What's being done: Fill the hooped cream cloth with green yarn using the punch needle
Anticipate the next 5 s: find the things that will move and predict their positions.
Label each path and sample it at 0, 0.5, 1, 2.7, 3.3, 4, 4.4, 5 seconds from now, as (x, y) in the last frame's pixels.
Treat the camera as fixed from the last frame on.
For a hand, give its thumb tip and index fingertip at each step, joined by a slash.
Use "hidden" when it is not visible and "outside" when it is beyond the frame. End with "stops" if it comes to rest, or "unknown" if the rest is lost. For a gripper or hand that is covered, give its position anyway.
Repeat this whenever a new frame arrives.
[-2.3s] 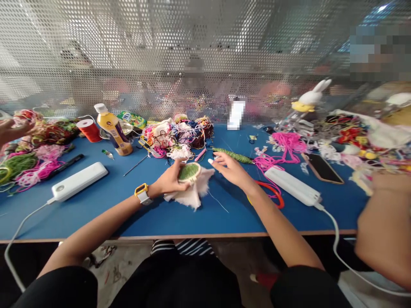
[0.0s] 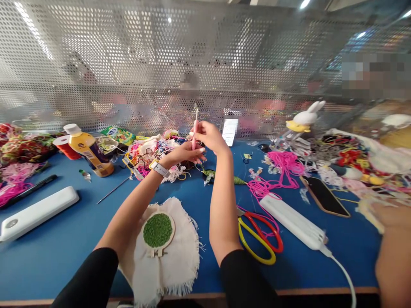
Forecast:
pink punch needle: (195, 133) (289, 130) (201, 139) (192, 129) (196, 126) (190, 135) (194, 124) (178, 136)
tangled multicolored yarn bundle: (157, 155) (157, 155) (172, 155) (167, 158) (167, 157) (166, 158) (167, 149) (164, 146)
left hand: (205, 153)/(204, 152) (207, 162)/(206, 164) (171, 158)/(171, 147) (178, 150)/(178, 142) (164, 131)/(167, 138) (166, 144)/(169, 139) (172, 135)/(172, 135) (169, 136)/(167, 137)
right hand: (193, 134)/(195, 131) (279, 131)/(285, 126) (200, 145)/(198, 145) (182, 129)/(182, 131) (184, 129)/(189, 132) (190, 140)/(187, 140) (181, 130)/(184, 128) (163, 142)/(169, 139)

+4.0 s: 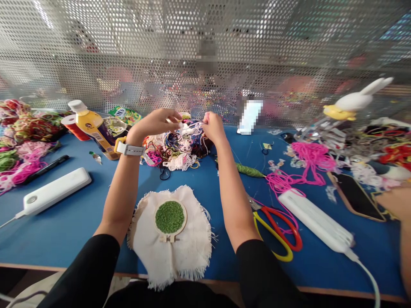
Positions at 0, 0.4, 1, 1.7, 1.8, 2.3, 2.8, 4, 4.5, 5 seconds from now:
pink punch needle: (207, 118) (215, 104) (194, 118) (202, 113) (205, 112) (222, 110) (231, 115) (212, 96) (207, 96) (214, 96)
tangled multicolored yarn bundle: (180, 144) (182, 133) (178, 129) (180, 133) (182, 133) (187, 135) (187, 138) (182, 145) stops
left hand: (181, 128)/(183, 122) (187, 117)/(186, 117) (184, 118)/(182, 119) (179, 127)/(176, 120) (180, 129)/(177, 121) (183, 134)/(177, 134) (180, 132)/(174, 133) (180, 137)/(183, 125) (195, 128)/(193, 131) unknown
right hand: (206, 124)/(203, 124) (199, 111)/(203, 109) (177, 125)/(183, 122) (190, 118)/(201, 119) (192, 116)/(204, 118) (208, 107)/(219, 113) (218, 109)/(228, 118) (192, 99)/(200, 102) (189, 98)/(194, 103) (198, 90)/(196, 104)

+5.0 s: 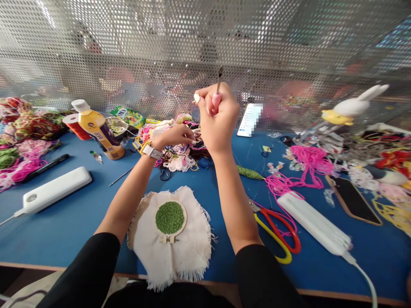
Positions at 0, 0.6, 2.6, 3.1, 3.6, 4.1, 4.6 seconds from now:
pink punch needle: (216, 99) (257, 92) hidden hidden (209, 122) (211, 117) (209, 120)
short pink yarn strand: hidden hidden hidden (193, 134) (171, 109) (157, 116) (179, 119)
right hand: (200, 93)/(198, 107) (246, 75)/(225, 102) (224, 133)/(230, 134) unknown

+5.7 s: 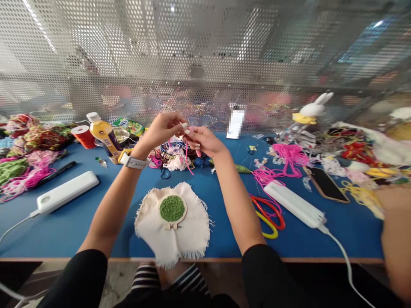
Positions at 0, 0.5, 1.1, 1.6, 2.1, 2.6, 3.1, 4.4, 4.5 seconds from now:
pink punch needle: (197, 147) (204, 181) (186, 160) (223, 131) (212, 138) (204, 144) (170, 158) (192, 187) (192, 192)
short pink yarn strand: (187, 149) (192, 175) (149, 169) (147, 173) (135, 181) (141, 183) (163, 173) (167, 180) (170, 180)
left hand: (188, 126)/(187, 127) (180, 173)/(179, 177) (137, 150)/(137, 156) (138, 153)/(138, 158) (139, 155)/(141, 155) (150, 161)/(151, 163) (163, 170)/(161, 171) (167, 173)/(173, 167) (169, 176)/(175, 168)
right hand: (185, 133)/(187, 137) (194, 162)/(192, 164) (182, 162)/(184, 163) (207, 125)/(211, 128) unknown

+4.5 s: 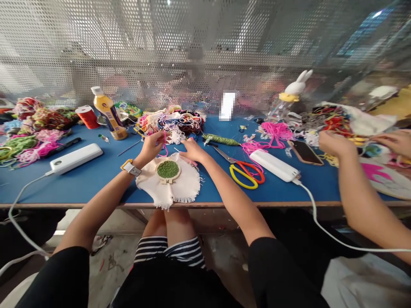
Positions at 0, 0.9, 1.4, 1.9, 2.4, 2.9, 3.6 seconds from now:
short pink yarn strand: (166, 145) (161, 150) (160, 147) (154, 146) (144, 146) hidden hidden
green yarn skein: (222, 140) (222, 140) (222, 140) (222, 140) (222, 140) (222, 140) (210, 140)
left hand: (165, 141)/(170, 136) (164, 140)/(167, 136) (161, 130)/(164, 136) (156, 124)/(152, 134) (148, 125)/(150, 125) (131, 119)/(133, 119) (142, 141)/(145, 138)
right hand: (179, 154)/(180, 149) (190, 136)/(187, 136) (176, 146)/(175, 146) (175, 152)/(173, 155) (203, 134)/(201, 136) (202, 137)/(201, 139) (215, 138)/(217, 135)

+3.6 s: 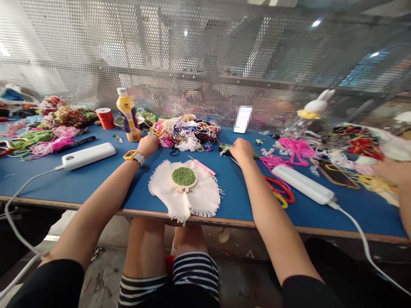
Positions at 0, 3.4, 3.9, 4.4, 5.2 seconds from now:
green yarn skein: (227, 150) (232, 138) stops
thin wire needle threader: hidden hidden hidden (217, 140) (207, 148)
left hand: (157, 145)/(159, 143) (166, 137)/(167, 136) (174, 141)/(175, 140) (183, 150)/(191, 142) (191, 153)/(194, 148)

